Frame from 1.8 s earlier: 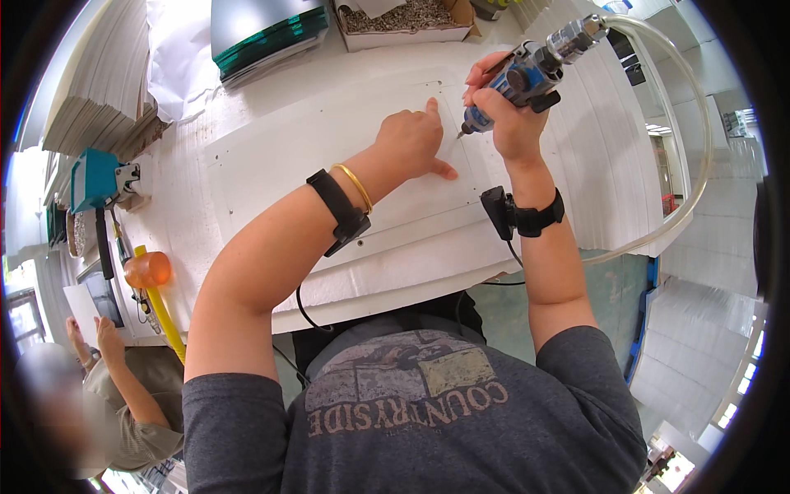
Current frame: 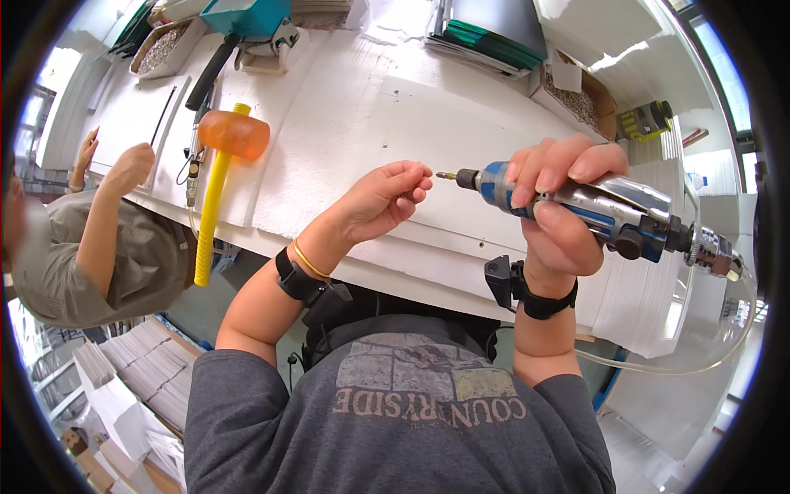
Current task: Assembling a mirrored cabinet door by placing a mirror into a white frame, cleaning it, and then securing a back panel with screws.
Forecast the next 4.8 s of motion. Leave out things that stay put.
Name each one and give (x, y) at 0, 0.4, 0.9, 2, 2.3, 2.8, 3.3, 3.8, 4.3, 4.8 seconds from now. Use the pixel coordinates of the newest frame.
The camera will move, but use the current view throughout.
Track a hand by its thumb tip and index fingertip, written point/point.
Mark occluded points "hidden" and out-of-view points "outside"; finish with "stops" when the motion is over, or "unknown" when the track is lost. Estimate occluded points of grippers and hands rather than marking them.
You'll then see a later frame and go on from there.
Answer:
blue and silver pneumatic screwdriver: (586, 207) (529, 161) (503, 113) (439, 24) (440, 30) (460, 32) (496, 57) (497, 57) (479, 36) (460, 28)
handful of small screws: hidden hidden hidden hidden hidden hidden (377, 145) (385, 146) (387, 161) hidden
left hand: (419, 162)/(430, 173) (392, 154)/(403, 176) (387, 144)/(405, 164) (381, 156)/(393, 173) (374, 140)/(391, 150) (371, 109)/(385, 116) (382, 106)/(396, 121) (385, 107)/(408, 127) (388, 142)/(405, 143) (385, 138)/(399, 142)
right hand: (544, 211)/(582, 173) (493, 175)/(519, 125) (493, 110)/(497, 72) (404, 37)/(403, 29) (408, 43)/(406, 35) (421, 45)/(418, 18) (464, 62)/(464, 27) (473, 57)/(468, 24) (443, 41)/(444, 24) (427, 36)/(426, 30)

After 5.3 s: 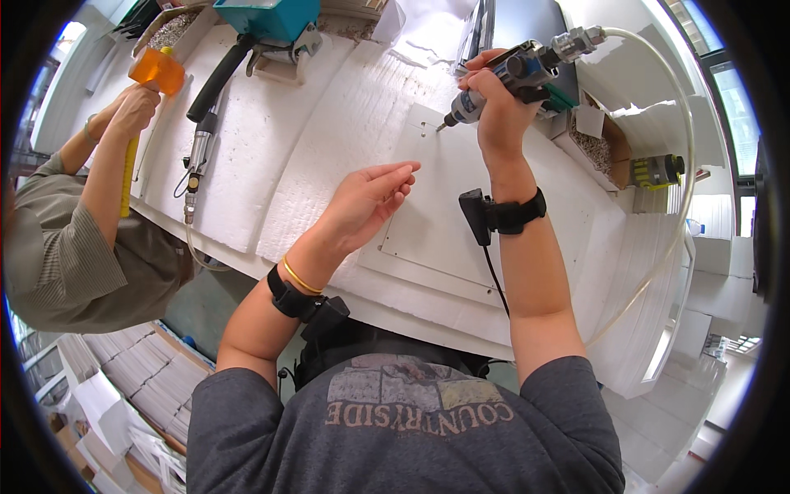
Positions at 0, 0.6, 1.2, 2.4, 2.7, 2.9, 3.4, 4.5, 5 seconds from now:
blue and silver pneumatic screwdriver: (512, 77) (612, 192) (628, 229) (605, 149) (600, 146) (599, 148) (653, 227) (655, 239) (651, 218)
handful of small screws: hidden (437, 202) (470, 223) hidden hidden hidden (499, 217) hidden hidden
left hand: (405, 171)/(417, 168) (450, 164)/(464, 181) (491, 190)/(497, 209) (496, 229)/(501, 237) (508, 220)/(513, 230) (506, 207)/(511, 211) (514, 191)/(520, 203) (539, 233)/(544, 242) (532, 242)/(536, 248)
right hand: (477, 74)/(479, 62) (583, 183)/(596, 144) (609, 223)/(625, 192) (572, 143)/(579, 136) (568, 141)/(573, 136) (568, 141)/(573, 133) (624, 219)/(640, 195) (641, 225)/(650, 216) (635, 204)/(642, 201)

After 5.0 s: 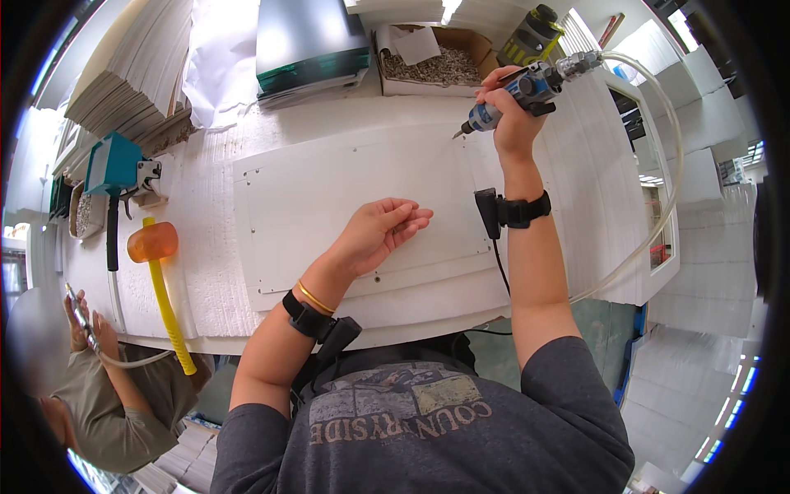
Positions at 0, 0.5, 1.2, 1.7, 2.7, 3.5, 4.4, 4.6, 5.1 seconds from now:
blue and silver pneumatic screwdriver: (523, 90) (507, 83) (524, 100) (549, 168) (538, 106) (517, 88) (579, 215) (584, 264) (582, 271)
left hand: (406, 204)/(418, 207) (413, 199)/(423, 205) (400, 180)/(411, 186) (407, 181)/(422, 196) (412, 205)/(427, 208) (417, 213)/(431, 212) (421, 210)/(432, 213) (433, 220)/(444, 232) (439, 230)/(450, 248)
right hand: (491, 91)/(496, 81) (472, 90)/(476, 82) (483, 110)/(484, 88) (516, 174)/(523, 134) (507, 106)/(511, 95) (484, 96)/(486, 90) (543, 217)/(558, 172) (546, 267)/(568, 225) (550, 277)/(569, 237)

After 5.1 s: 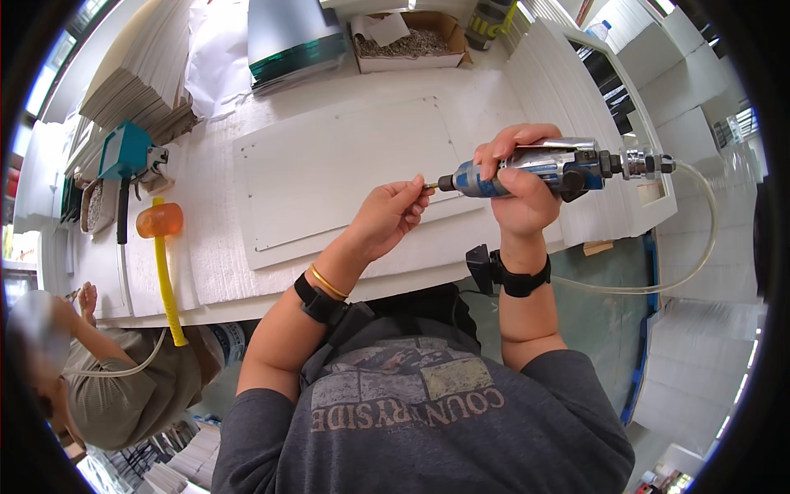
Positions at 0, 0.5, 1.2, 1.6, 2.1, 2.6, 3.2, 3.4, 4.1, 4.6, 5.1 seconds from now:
blue and silver pneumatic screwdriver: (543, 169) (538, 163) (514, 157) (518, 152) (559, 220) (555, 237) (555, 210) (546, 169) (531, 154) (521, 142) (526, 176)
left hand: (416, 176)/(429, 194) (415, 196)/(429, 196) (426, 241)/(434, 244) (426, 258)/(438, 261) (427, 204)/(440, 211) (428, 198)/(446, 199) (437, 209)/(455, 215) (442, 237)/(452, 237) (440, 238)/(454, 242) (394, 240)/(398, 246) (360, 241)/(370, 244)
right hand: (512, 179)/(521, 137) (503, 169)/(509, 145) (471, 169)/(477, 155) (480, 160)/(483, 145) (521, 230)/(538, 192) (515, 237)/(538, 211) (520, 202)/(541, 175) (510, 165)/(522, 145) (492, 153)/(499, 140) (485, 149)/(488, 138) (484, 181)/(493, 147)

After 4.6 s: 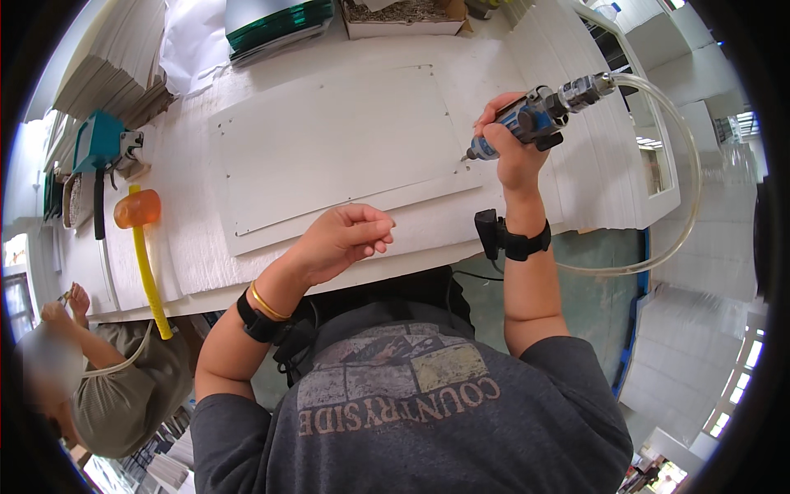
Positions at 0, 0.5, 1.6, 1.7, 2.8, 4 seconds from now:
blue and silver pneumatic screwdriver: (528, 120) (539, 161) (433, 193) (432, 193) (381, 158) (262, 291)
left hand: (384, 223)/(388, 228) (348, 223)/(358, 225) (339, 211)/(361, 222) (337, 211)/(362, 221) (345, 250)/(356, 255) (262, 264)/(279, 261)
right hand: (487, 125)/(492, 113) (490, 163)/(501, 125) (407, 204)/(408, 158) (407, 204)/(408, 157) (338, 183)/(337, 160) (252, 304)/(239, 263)

